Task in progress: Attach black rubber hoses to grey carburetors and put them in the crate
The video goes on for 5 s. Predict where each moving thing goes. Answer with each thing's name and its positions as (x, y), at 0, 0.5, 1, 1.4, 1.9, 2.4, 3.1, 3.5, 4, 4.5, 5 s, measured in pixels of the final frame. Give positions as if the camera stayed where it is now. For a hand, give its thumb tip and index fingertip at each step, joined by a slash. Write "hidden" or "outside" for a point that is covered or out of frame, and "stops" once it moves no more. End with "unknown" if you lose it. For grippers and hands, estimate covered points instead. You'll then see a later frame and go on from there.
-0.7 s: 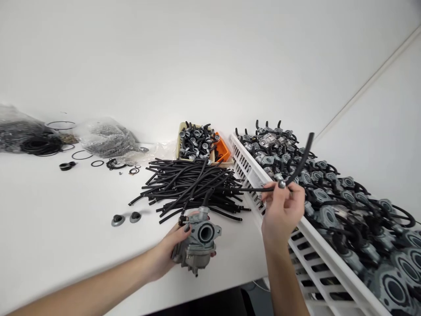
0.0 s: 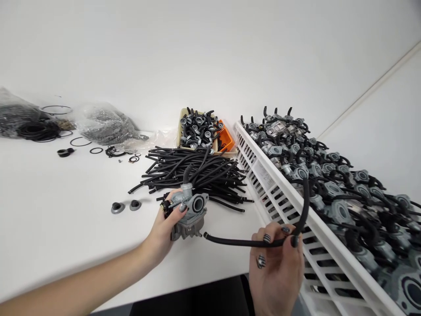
grey carburetor: (189, 213) (190, 216) (191, 216) (190, 215) (190, 215) (189, 218) (200, 229) (202, 231) (200, 245) (202, 255) (204, 265)
black rubber hose: (274, 243) (264, 236) (244, 232) (250, 232) (264, 247) (257, 240) (219, 231) (219, 232) (217, 258) (217, 236) (186, 237)
left hand: (186, 203)/(188, 198) (188, 206)/(190, 196) (190, 206)/(190, 198) (192, 204)/(189, 198) (193, 208)/(186, 198) (188, 208)/(187, 199) (198, 222)/(201, 204) (198, 224)/(206, 206) (189, 204)/(204, 215) unknown
right hand: (285, 230)/(280, 229) (224, 227)/(222, 242) (214, 228)/(203, 238) (214, 225)/(205, 210) (204, 232)/(192, 235) (208, 238)/(212, 251) (212, 237)/(228, 222) (214, 239)/(221, 211) (197, 267)/(213, 215) (210, 307)/(217, 213) outside/(221, 211)

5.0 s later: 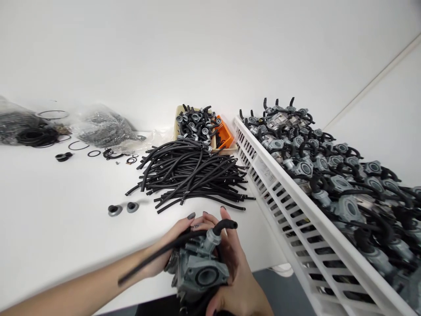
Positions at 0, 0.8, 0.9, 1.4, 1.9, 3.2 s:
grey carburetor: (200, 269) (194, 225) (189, 217) (183, 213) (188, 223) (189, 224)
black rubber hose: (181, 240) (184, 241) (186, 238) (188, 229) (192, 249) (193, 238)
left hand: (198, 217)/(214, 231) (188, 211)/(195, 202) (185, 207)/(186, 196) (185, 203)/(176, 195) (190, 214)/(182, 199) (179, 195)/(190, 196)
right hand: outside/(218, 211) (222, 242)/(229, 212) (220, 244)/(220, 231) (212, 244)/(200, 243) (215, 250)/(200, 254) (223, 228)/(217, 209)

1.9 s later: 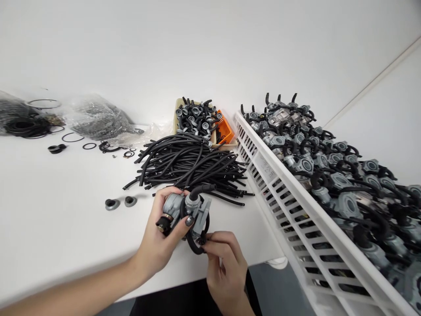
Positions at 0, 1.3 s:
black rubber hose: (192, 244) (192, 233)
left hand: (190, 209)/(182, 193) (178, 189)/(189, 191)
right hand: (214, 244)/(200, 248) (223, 223)/(217, 204)

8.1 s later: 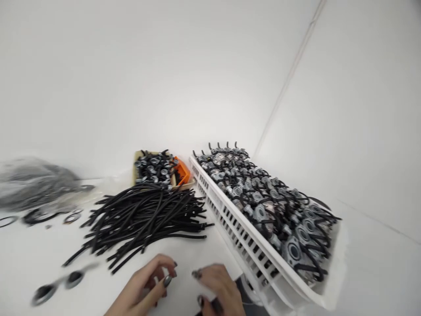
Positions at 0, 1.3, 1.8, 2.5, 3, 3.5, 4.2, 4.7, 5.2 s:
grey cap with black elbow: hidden hidden hidden (84, 221) outside outside stops

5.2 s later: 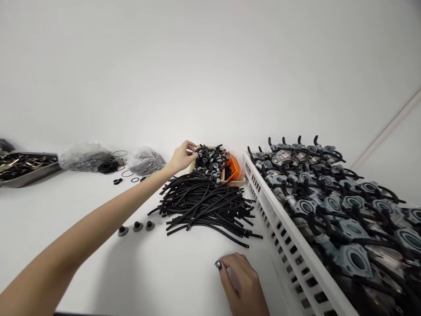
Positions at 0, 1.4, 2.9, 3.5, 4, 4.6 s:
grey cap with black elbow: (197, 150) (121, 247) stops
left hand: (200, 154)/(198, 149) (155, 198)/(159, 191) (134, 237)/(144, 236) (129, 244)/(129, 229) (211, 162)/(209, 156) (215, 160)/(214, 154)

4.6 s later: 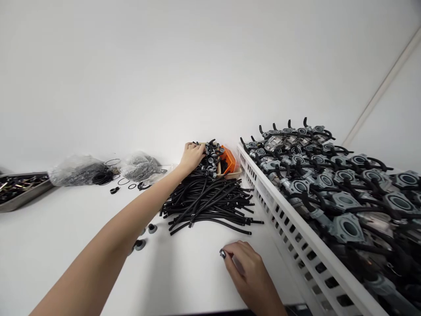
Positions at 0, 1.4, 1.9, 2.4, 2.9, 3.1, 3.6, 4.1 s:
grey cap with black elbow: (140, 232) (140, 232) (136, 230) (145, 218) stops
grey cap with black elbow: hidden (125, 236) (131, 216) (135, 220) stops
left hand: (209, 155)/(207, 149) (125, 240)/(128, 232) (143, 217)/(145, 215) (137, 222)/(142, 214) (135, 221)/(138, 207) (118, 230)/(116, 210) (116, 256)/(122, 249) (123, 253)/(127, 247)
right hand: (231, 253)/(223, 261) (185, 243)/(177, 246) (143, 226)/(136, 228) (150, 215)/(145, 219) (151, 213)/(146, 214) (156, 217)/(150, 216) (155, 225)/(150, 228) (154, 225)/(148, 225)

